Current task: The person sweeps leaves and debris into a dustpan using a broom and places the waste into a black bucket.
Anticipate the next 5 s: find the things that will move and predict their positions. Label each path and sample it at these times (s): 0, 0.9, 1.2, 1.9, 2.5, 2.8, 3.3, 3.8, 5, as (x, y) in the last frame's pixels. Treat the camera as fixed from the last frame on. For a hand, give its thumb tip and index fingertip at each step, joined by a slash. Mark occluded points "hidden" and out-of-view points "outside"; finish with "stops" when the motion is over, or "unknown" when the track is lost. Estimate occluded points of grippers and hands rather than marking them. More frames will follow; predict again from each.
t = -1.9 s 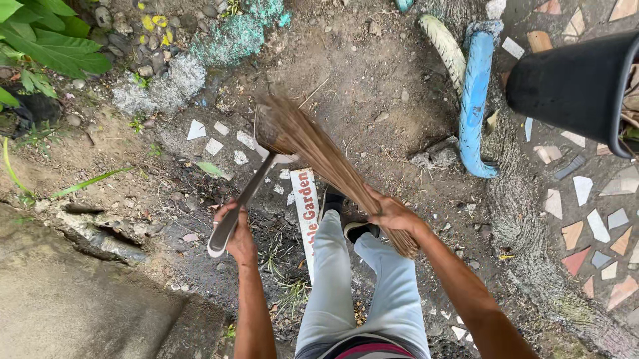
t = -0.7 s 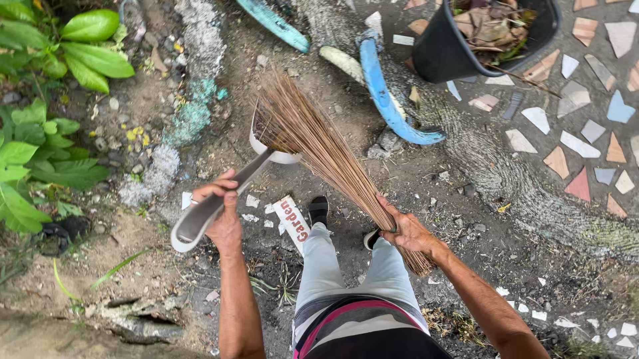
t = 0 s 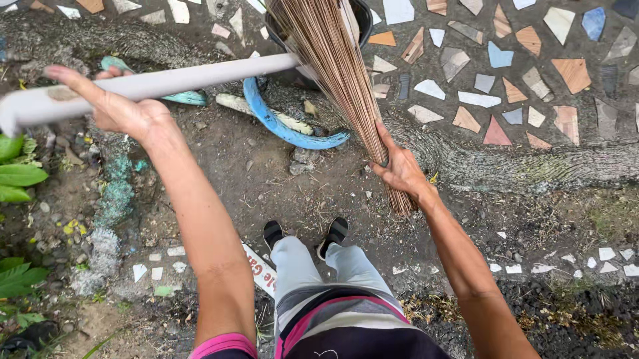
brown stick broom: (344, 85) (340, 16) outside outside outside outside outside outside outside
long-handled gray dustpan: (270, 65) (300, 32) (319, 14) outside outside outside outside (381, 12) outside
left hand: (59, 74)/(68, 79) (258, 86)/(255, 90) (290, 41)/(291, 48) outside outside outside outside (338, 8)/(335, 27) outside
right hand: (373, 166)/(382, 118) (407, 60)/(400, 20) outside outside outside outside outside outside outside

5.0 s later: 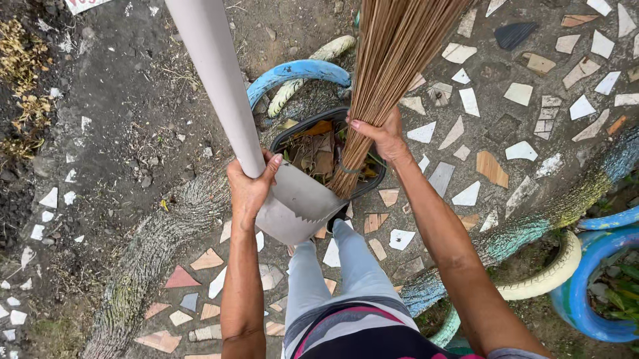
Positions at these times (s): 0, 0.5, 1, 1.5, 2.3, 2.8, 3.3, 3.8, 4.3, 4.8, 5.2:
brown stick broom: (384, 75) (278, 122) (368, 141) (423, 192) (442, 196) (366, 208) (449, 217) (446, 241) (395, 221) (350, 150) (347, 123)
long-handled gray dustpan: (280, 194) (300, 204) (260, 209) (248, 210) (244, 226) (239, 241) (247, 241) (256, 241) (269, 222) (281, 201) (274, 210)
black bucket: (324, 155) (324, 155) (324, 155) (324, 155) (324, 155) (324, 155) (324, 155) (324, 155) (324, 155) (330, 161) (331, 166)
left hand: (280, 157)/(275, 164) (309, 161)/(300, 165) (258, 172)/(252, 160) (242, 184)/(239, 180) (245, 204)/(243, 204) (243, 221)/(239, 223) (246, 220)/(244, 221) (257, 211)/(254, 213) (274, 187)/(265, 172) (290, 170)/(286, 172) (282, 185)/(274, 180)
right hand: (354, 127)/(363, 104) (343, 214)/(343, 166) (427, 200)/(417, 169) (407, 186)/(394, 161) (404, 189)/(392, 156) (386, 197)/(357, 166) (410, 206)/(394, 180) (434, 228)/(414, 202) (423, 272)/(413, 217) (369, 203)/(373, 176) (382, 172)/(381, 148)

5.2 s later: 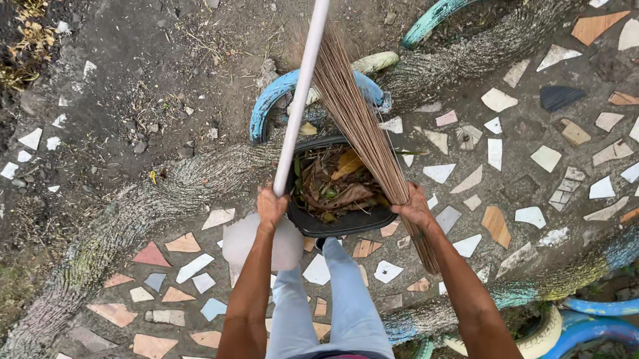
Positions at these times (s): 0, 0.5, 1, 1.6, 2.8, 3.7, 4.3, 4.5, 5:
brown stick broom: (371, 145) (370, 137) (312, 165) (137, 268) outside outside outside outside outside
long-handled gray dustpan: (270, 219) (286, 222) (249, 264) outside outside outside outside outside outside
black bucket: (341, 184) (341, 188) (298, 225) (180, 319) outside outside outside outside outside
left hand: (285, 194)/(277, 186) (295, 202)/(283, 188) (257, 246)/(239, 234) (179, 348)/(166, 349) outside outside outside outside outside
right hand: (394, 208)/(401, 181) (387, 203)/(396, 177) (350, 230)/(350, 197) (206, 293)/(206, 267) outside outside outside outside outside

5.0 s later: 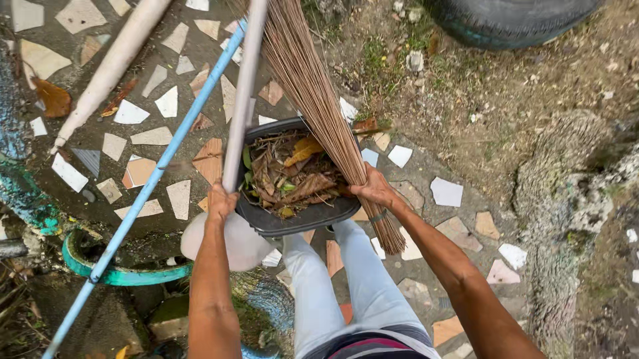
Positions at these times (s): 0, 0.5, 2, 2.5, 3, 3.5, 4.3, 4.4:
brown stick broom: (321, 110) (307, 110) (542, 138) (525, 157) (451, 34) (463, 94) (528, 83) (502, 84)
long-handled gray dustpan: (226, 214) (203, 181) (440, 0) outside outside outside (467, 20) (467, 23)
black bucket: (297, 177) (276, 158) (258, 145) stops
left hand: (236, 196)/(225, 182) (220, 164)/(210, 148) outside outside outside outside (446, 29)/(458, 15) (442, 30)/(453, 19)
right hand: (351, 191)/(357, 166) (321, 174)/(334, 149) (492, 202)/(505, 190) (505, 201)/(509, 185) (449, 52)/(439, 56) (463, 112)/(457, 119) (506, 103)/(514, 114) (487, 110)/(487, 118)

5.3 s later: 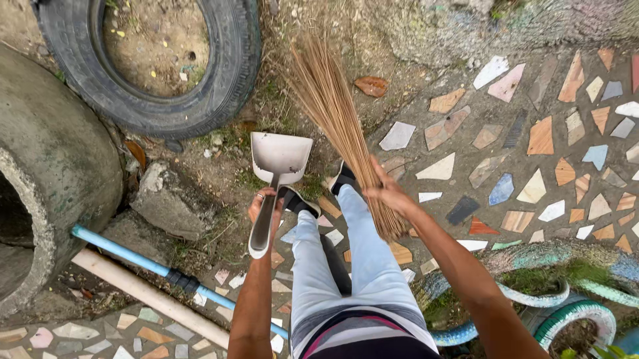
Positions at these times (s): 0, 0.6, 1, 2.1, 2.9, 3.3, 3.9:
brown stick broom: (346, 135) (400, 55) (422, 38) outside outside outside outside
long-handled gray dustpan: (277, 175) (313, 145) (321, 116) outside outside outside outside
dry brown leaf: (370, 86) hidden hidden hidden outside hidden hidden
left hand: (282, 200)/(275, 194) (315, 169)/(311, 159) (324, 143)/(320, 133) (279, 25)/(268, 18) outside outside outside
right hand: (363, 193)/(373, 152) (432, 121)/(431, 74) (438, 76)/(438, 37) outside outside outside outside

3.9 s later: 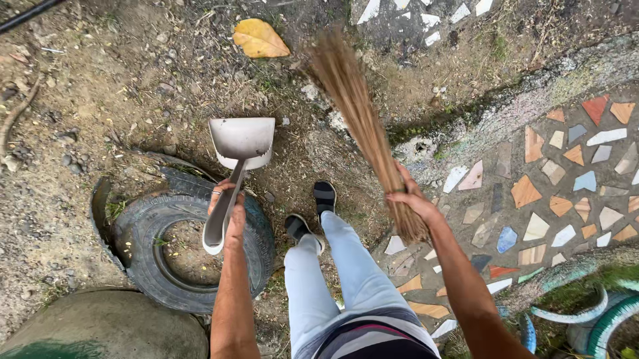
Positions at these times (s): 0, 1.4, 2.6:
brown stick broom: (367, 135) (237, 48) (232, 10)
long-handled gray dustpan: (242, 162) (110, 110) (99, 100)
large yellow leaf: (260, 39) (188, 61) (188, 61)
reddish-brown leaf: hidden outside (55, 6)
left hand: (240, 195)/(232, 185) (113, 150)/(99, 147) (101, 128)/(103, 129)
right hand: (390, 199)/(394, 162) (267, 105)/(271, 57) (280, 59)/(285, 23)

